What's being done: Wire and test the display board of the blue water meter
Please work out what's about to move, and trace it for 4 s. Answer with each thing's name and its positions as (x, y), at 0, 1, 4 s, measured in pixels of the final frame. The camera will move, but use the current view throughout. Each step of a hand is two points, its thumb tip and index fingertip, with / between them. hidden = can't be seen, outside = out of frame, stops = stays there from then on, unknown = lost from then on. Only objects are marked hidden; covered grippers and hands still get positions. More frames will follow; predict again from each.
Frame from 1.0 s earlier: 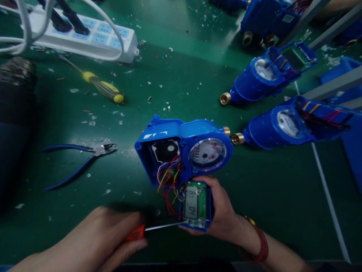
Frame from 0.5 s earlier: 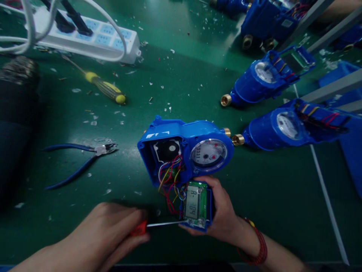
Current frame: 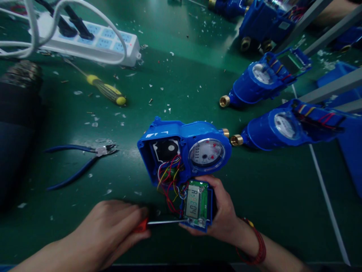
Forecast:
red-handled screwdriver: (148, 224) (148, 224) (142, 229)
LCD display board in blue housing: (197, 204) (197, 205) (193, 215)
left hand: (143, 227)/(147, 224) (144, 228)/(146, 224) (137, 235)/(133, 236)
right hand: (183, 226)/(198, 181) (183, 227)/(198, 182) (183, 250)/(187, 190)

